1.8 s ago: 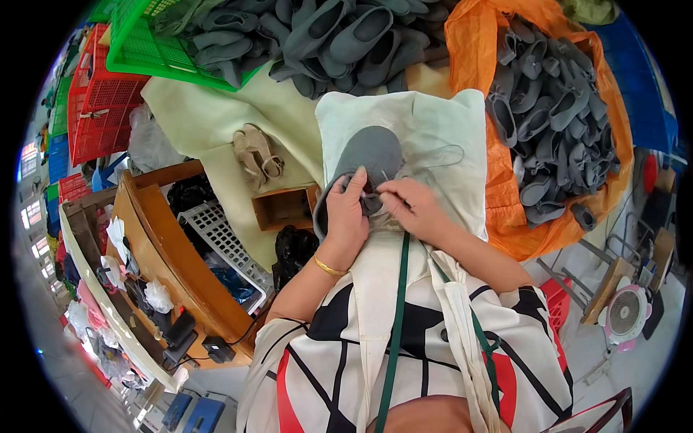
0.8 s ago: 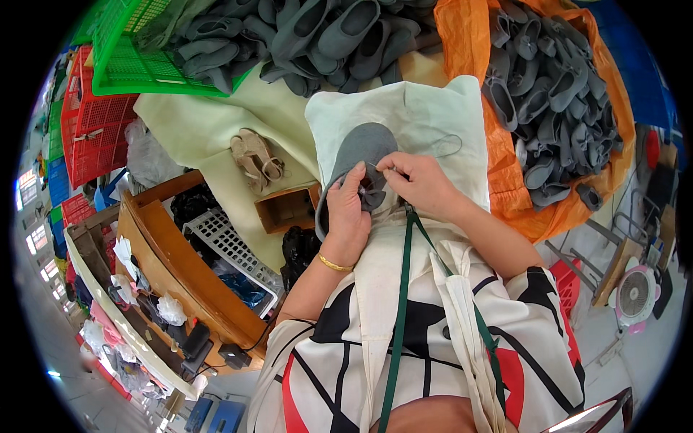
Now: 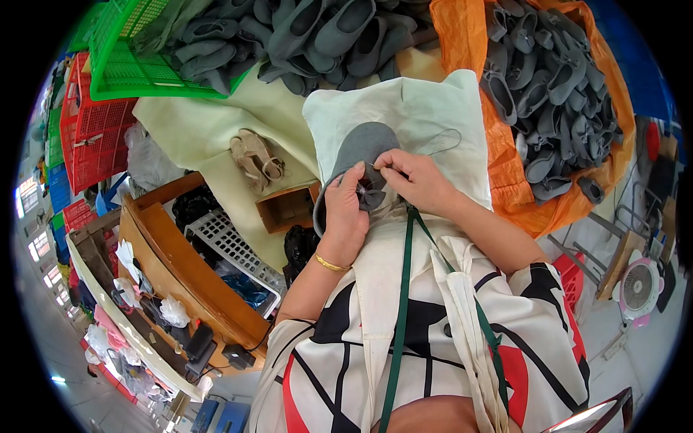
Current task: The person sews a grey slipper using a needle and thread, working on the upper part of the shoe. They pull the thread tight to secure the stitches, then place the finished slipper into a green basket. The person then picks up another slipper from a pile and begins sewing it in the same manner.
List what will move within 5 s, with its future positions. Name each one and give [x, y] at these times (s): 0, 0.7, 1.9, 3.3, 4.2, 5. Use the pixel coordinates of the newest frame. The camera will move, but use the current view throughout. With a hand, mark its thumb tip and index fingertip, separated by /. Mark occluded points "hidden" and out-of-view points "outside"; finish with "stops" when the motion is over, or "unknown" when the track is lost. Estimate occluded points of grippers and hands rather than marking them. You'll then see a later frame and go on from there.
grey slipper: [353, 170] [351, 170] [420, 176] [404, 168] [405, 168] [401, 159]
grey fabric bow: [371, 193] [375, 197] hidden [416, 189] [419, 194] [420, 201]
sewing needle with grey thread: [372, 166] [367, 148] [560, 155] [422, 199] stops
left hand: [356, 165]/[361, 167] [368, 169]/[370, 166] [428, 183]/[418, 166] [405, 194]/[410, 192] [408, 195]/[411, 192] [419, 203]/[419, 196]
right hand: [387, 172]/[383, 167] [378, 153]/[378, 148] [576, 161]/[575, 160] [435, 207]/[428, 199] [434, 207]/[427, 200] [428, 204]/[430, 208]

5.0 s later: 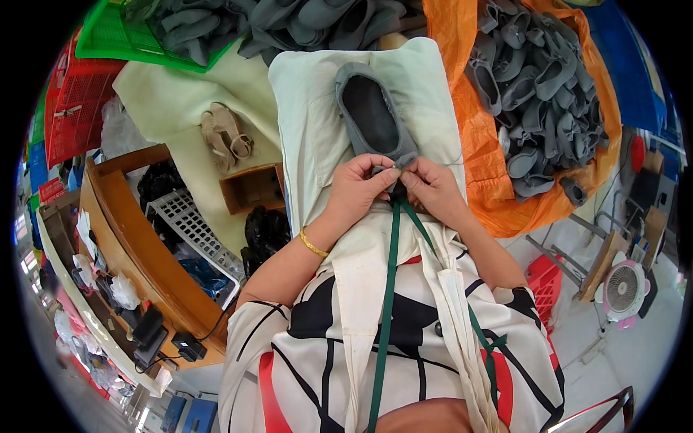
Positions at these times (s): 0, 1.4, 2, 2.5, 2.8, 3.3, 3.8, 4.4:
grey fabric bow: [394, 171] [392, 172] [367, 166] [363, 180] [376, 188] [385, 182] [383, 190] [383, 190]
sewing needle with grey thread: [398, 173] [395, 144] [379, 146] [387, 154] [532, 163] [580, 187] [386, 177] [382, 176]
left hand: [393, 172]/[393, 166] [390, 175]/[390, 173] [365, 168]/[365, 163] [371, 183]/[372, 174] [369, 193]/[371, 182] [375, 184]/[380, 175] [365, 202]/[376, 190] [366, 199]/[374, 189]
right hand: [403, 175]/[405, 181] [403, 149]/[398, 146] [385, 148]/[385, 151] [392, 162]/[401, 166] [555, 154]/[553, 171] [606, 184]/[604, 189] [399, 180]/[393, 176] [399, 182]/[392, 177]

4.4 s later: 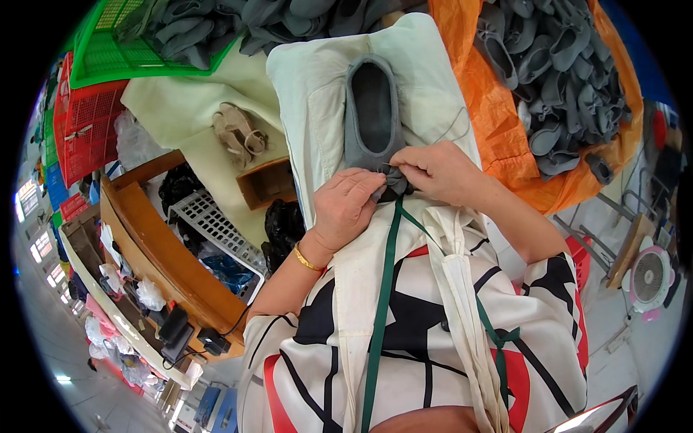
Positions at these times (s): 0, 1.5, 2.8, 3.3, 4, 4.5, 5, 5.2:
grey slipper: [375, 121] [365, 133] [370, 131] [370, 131] [369, 131] [370, 127] [366, 133] [370, 133]
grey fabric bow: [391, 180] [379, 179] [375, 178] [375, 178] [370, 178] [373, 183] [384, 181] [385, 176]
sewing needle with grey thread: [389, 165] [371, 131] [382, 178] [381, 178] [375, 170] [364, 166] [358, 119] [393, 120]
left hand: [374, 190]/[381, 180] [366, 185]/[370, 173] [368, 182]/[365, 173] [369, 182]/[366, 174] [363, 184]/[366, 172] [365, 191]/[370, 176] stops
right hand: [407, 169]/[400, 165] [373, 120]/[375, 132] [399, 184]/[392, 178] [399, 184]/[397, 181] [383, 177]/[389, 171] [375, 167]/[380, 168] [360, 118]/[367, 122] [398, 98]/[398, 114]

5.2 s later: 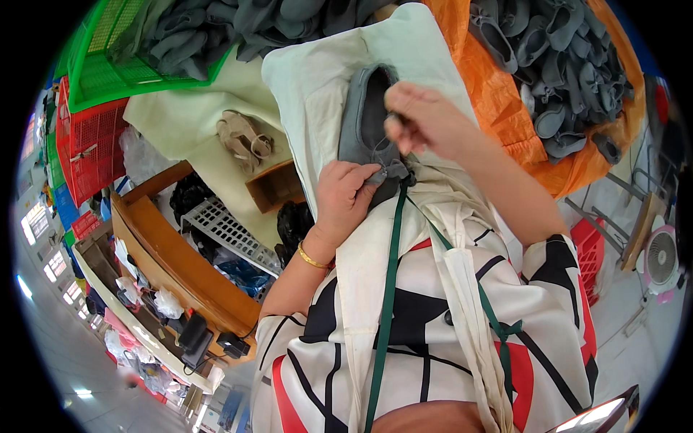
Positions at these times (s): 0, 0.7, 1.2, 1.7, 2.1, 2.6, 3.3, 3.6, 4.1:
grey slipper: [369, 130] [371, 127] [366, 133] [364, 136] [289, 150] [302, 141] [310, 138] stops
grey fabric bow: [389, 171] [382, 175] [378, 171] [381, 163] [261, 156] [284, 115] [303, 122] [307, 124] [309, 124]
sewing needle with grey thread: [390, 115] [377, 141] [374, 109] [377, 101] [459, 70] [338, 81] [308, 93] stops
left hand: [373, 182]/[376, 170] [367, 183]/[374, 169] [366, 178]/[367, 168] [358, 188]/[342, 187] [243, 125]/[250, 109] [275, 120]/[265, 113] [301, 133]/[289, 121] [304, 135]/[299, 126] [305, 133]/[300, 126]
right hand: [392, 92]/[394, 109] [402, 158]/[399, 153] [375, 126]/[389, 130] [384, 120]/[390, 120] [464, 75]/[466, 72] [348, 93]/[345, 77] [317, 123]/[307, 110] [319, 124]/[310, 113] [321, 124]/[313, 113]

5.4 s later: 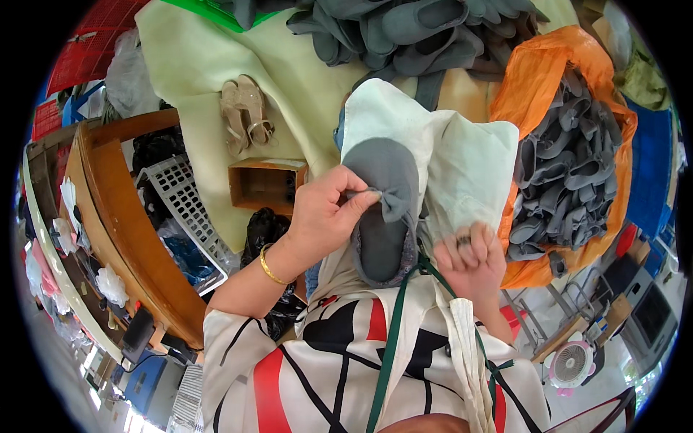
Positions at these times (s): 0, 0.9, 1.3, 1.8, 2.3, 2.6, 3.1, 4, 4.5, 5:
grey fabric bow: [384, 200] [385, 172] [364, 176] [361, 180] [362, 180] [365, 181] [367, 183] [369, 185] [368, 179] [376, 173]
sewing needle with grey thread: [441, 240] [475, 270] [418, 216] [380, 204] [376, 195] [377, 185] [383, 187] [383, 182] [417, 150] [578, 203]
left hand: [376, 196]/[363, 194] [404, 178]/[367, 169] [376, 178]/[360, 169] [371, 177]/[366, 176] [371, 176]/[365, 178] [371, 174]/[367, 180] [369, 174]/[370, 177] [373, 175]/[375, 178] [376, 174]/[372, 178] [380, 177]/[379, 166]
right hand: [486, 226]/[481, 257] [475, 274]/[474, 272] [424, 226]/[419, 221] [392, 216]/[388, 209] [388, 205]/[386, 198] [381, 202]/[388, 201] [396, 204]/[402, 201] [394, 185]/[397, 179] [427, 143]/[417, 154] [586, 214]/[589, 219]

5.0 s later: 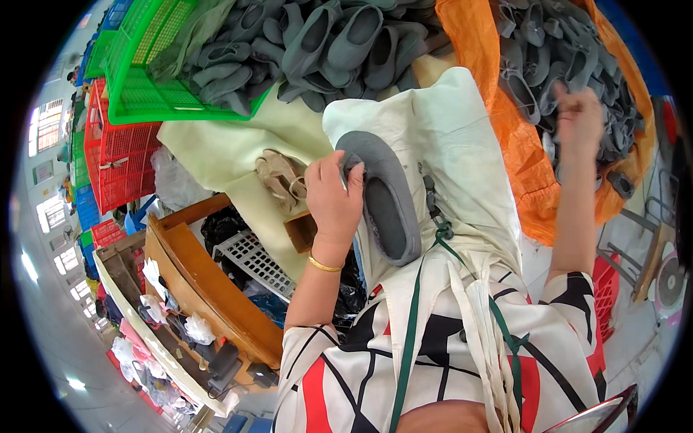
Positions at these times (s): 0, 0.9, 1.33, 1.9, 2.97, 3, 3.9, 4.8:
grey slipper: [381, 197] [380, 201] [411, 234] [423, 235] [417, 237] [417, 237] [422, 230] [422, 229]
grey fabric bow: [351, 165] [365, 165] [425, 193] [449, 191] hidden hidden [433, 187] [435, 192]
sewing needle with grey thread: [558, 89] [376, 136] [431, 234] [471, 238] [423, 195] [429, 192] [553, 168] [447, 236]
left hand: [356, 167]/[350, 159] [368, 179]/[356, 159] [415, 197]/[423, 183] [446, 205]/[431, 209] [425, 195]/[422, 201] [424, 195]/[422, 200] [429, 199]/[420, 191] [439, 211]/[431, 216]
right hand: [573, 93]/[579, 96] [382, 118]/[384, 146] [453, 209]/[444, 234] [478, 240]/[484, 233] [438, 191]/[437, 190] [443, 185]/[441, 186] [570, 170]/[567, 176] [455, 236]/[461, 231]

